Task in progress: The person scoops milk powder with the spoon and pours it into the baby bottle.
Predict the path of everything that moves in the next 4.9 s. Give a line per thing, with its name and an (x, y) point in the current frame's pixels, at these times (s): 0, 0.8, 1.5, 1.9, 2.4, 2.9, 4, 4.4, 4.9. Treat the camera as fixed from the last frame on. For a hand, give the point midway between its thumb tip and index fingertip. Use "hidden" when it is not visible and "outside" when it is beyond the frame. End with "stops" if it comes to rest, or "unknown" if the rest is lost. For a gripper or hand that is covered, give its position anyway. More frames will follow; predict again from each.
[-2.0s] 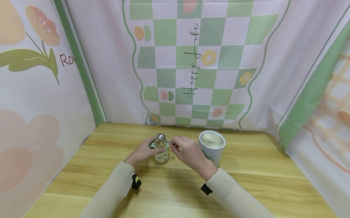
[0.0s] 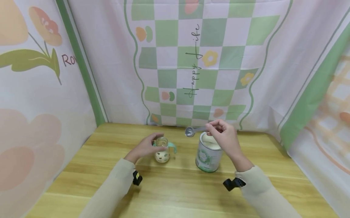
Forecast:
metal measuring spoon: (197, 130) (216, 132) (216, 140) (215, 141) (213, 140) (212, 140) (209, 142) (213, 141) (214, 140)
left hand: (173, 141) (193, 138) (206, 143) (213, 142) (221, 143) stops
right hand: (214, 126) (233, 128) (228, 137) (225, 137) (222, 138) (220, 138) (219, 139) (225, 137) (231, 135)

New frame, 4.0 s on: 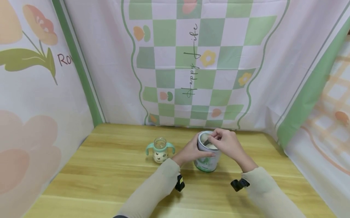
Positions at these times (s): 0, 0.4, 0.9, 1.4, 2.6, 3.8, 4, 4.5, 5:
metal measuring spoon: (208, 142) (212, 140) (213, 140) (214, 138) (214, 135) (198, 132) (194, 131) (184, 131) (176, 132)
left hand: (219, 142) (219, 142) (218, 142) (218, 142) (219, 142) (193, 136) (188, 135) (177, 138) (171, 141)
right hand: (217, 138) (223, 137) (229, 134) (232, 133) (232, 130) (215, 127) (212, 126) (201, 126) (192, 127)

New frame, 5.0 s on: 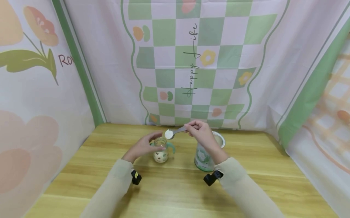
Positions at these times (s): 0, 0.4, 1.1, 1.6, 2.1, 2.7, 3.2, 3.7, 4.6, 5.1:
metal measuring spoon: (176, 131) (171, 133) (167, 136) (165, 140) (165, 142) (165, 144) (166, 144) (166, 139) (171, 134) (181, 132)
right hand: (192, 126) (186, 127) (181, 132) (177, 138) (176, 144) (176, 149) (177, 149) (179, 142) (189, 130) (198, 126)

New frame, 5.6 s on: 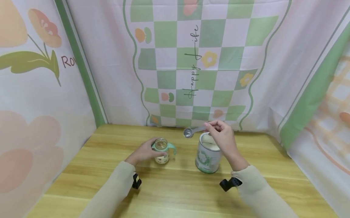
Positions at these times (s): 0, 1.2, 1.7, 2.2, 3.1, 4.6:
metal measuring spoon: (195, 130) (218, 134) (219, 138) (218, 141) (215, 143) (211, 144)
left hand: (172, 146) (188, 137) (202, 139) (211, 141) (216, 142) (220, 143)
right hand: (213, 125) (235, 128) (234, 134) (229, 139) (223, 142) (219, 142)

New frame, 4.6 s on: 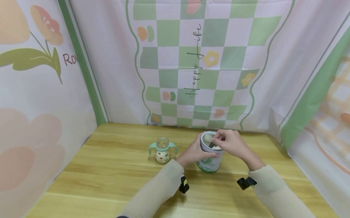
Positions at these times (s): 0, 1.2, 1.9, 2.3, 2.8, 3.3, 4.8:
metal measuring spoon: (213, 144) (216, 140) (217, 140) (216, 140) (219, 140) (220, 139) (205, 130)
right hand: (220, 141) (230, 134) (233, 135) (233, 134) (238, 135) (238, 134) (224, 126)

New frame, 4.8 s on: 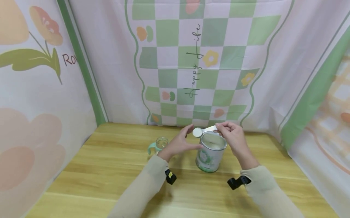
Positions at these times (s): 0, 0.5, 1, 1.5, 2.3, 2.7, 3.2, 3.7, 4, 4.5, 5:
metal measuring spoon: (205, 130) (194, 130) (183, 131) (175, 133) (170, 135) (168, 138) (167, 141) stops
right hand: (223, 126) (212, 126) (201, 127) (192, 130) (185, 133) (182, 136) (179, 142) (178, 147) stops

